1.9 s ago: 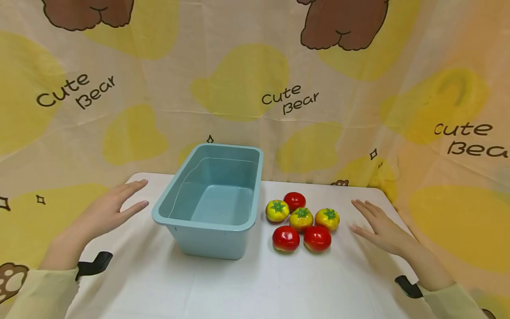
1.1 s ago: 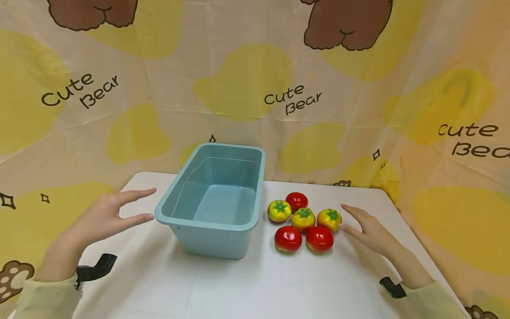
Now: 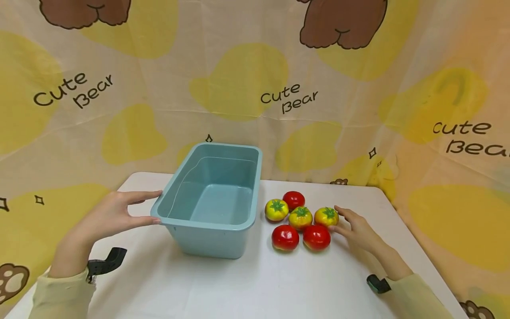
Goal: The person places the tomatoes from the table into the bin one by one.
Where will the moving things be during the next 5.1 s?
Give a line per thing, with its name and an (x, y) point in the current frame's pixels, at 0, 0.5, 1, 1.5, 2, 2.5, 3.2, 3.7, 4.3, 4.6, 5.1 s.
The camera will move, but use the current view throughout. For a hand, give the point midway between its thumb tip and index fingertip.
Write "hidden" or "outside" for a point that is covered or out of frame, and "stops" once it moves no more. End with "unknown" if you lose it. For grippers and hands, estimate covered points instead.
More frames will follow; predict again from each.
yellow-red tomato with green stem: (326, 218) (326, 218) (326, 218) (326, 218) (327, 218) (329, 215) (326, 206) (318, 202) (308, 197) (304, 194) (294, 189)
right hand: (330, 219) (328, 218) (326, 218) (327, 218) (327, 217) (330, 215) (327, 206) (319, 201) (307, 196) (304, 194) (295, 188)

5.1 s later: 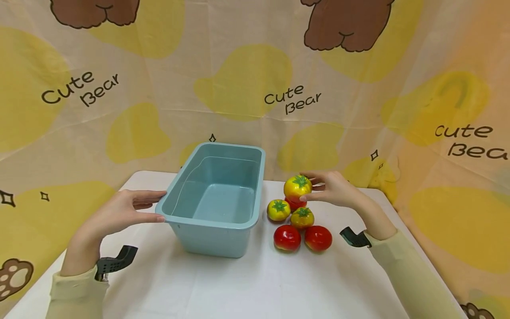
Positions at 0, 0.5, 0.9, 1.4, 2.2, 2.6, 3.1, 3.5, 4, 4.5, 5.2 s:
yellow-red tomato with green stem: (297, 189) (282, 179) (273, 173) (262, 169) (241, 163) (233, 162) (207, 218) (207, 218) (207, 218) hidden hidden
right hand: (298, 188) (282, 178) (272, 172) (261, 166) (240, 160) (232, 158) (237, 158) (250, 162) (262, 167) (274, 173) (288, 181)

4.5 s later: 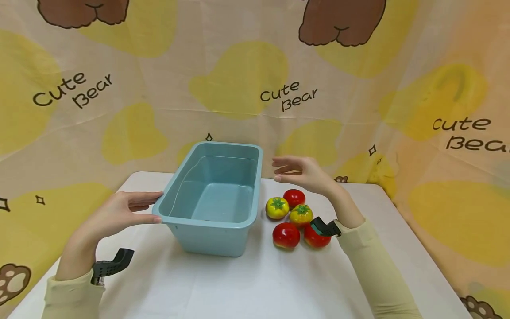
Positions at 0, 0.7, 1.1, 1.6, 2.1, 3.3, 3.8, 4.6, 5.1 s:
right hand: (271, 172) (285, 180) (293, 185) (301, 195) (307, 203) (320, 216) (323, 222) (318, 230) (318, 232)

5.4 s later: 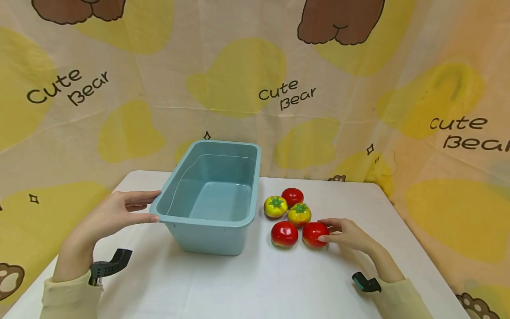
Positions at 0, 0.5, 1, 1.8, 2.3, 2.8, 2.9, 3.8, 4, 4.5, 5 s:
red tomato: (316, 235) (316, 235) (316, 235) (319, 234) (319, 230) (314, 222) (313, 220) (304, 209) (302, 206) (296, 199) (287, 190)
right hand: (316, 231) (316, 231) (316, 231) (320, 230) (320, 226) (315, 219) (313, 217) (304, 206) (302, 203) (296, 196) (287, 187)

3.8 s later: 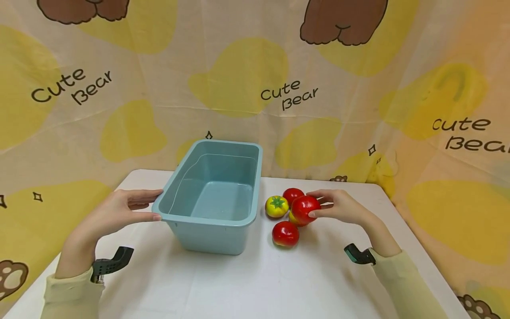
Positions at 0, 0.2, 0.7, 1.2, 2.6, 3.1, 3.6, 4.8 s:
red tomato: (305, 209) (304, 206) (297, 199) (288, 190) (262, 170) (255, 166) (244, 163) (210, 213)
right hand: (306, 206) (303, 203) (297, 196) (289, 186) (262, 167) (254, 163) (245, 159) (270, 171)

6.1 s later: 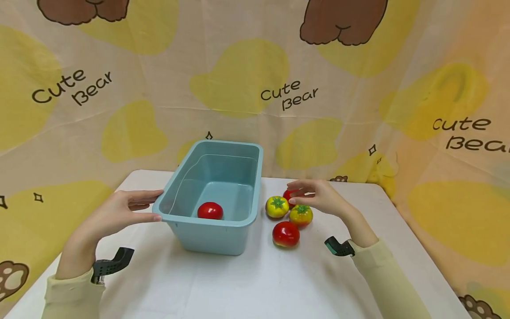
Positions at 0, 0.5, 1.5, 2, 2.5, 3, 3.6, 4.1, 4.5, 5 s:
red tomato: (286, 235) (286, 235) (286, 235) (286, 235) (285, 235) (284, 234) (283, 235) (282, 233) (283, 229) (286, 220)
right hand: (286, 196) (289, 206) (293, 226) (291, 232) (287, 234) (285, 235) (284, 236) (284, 234) (285, 229) (288, 220)

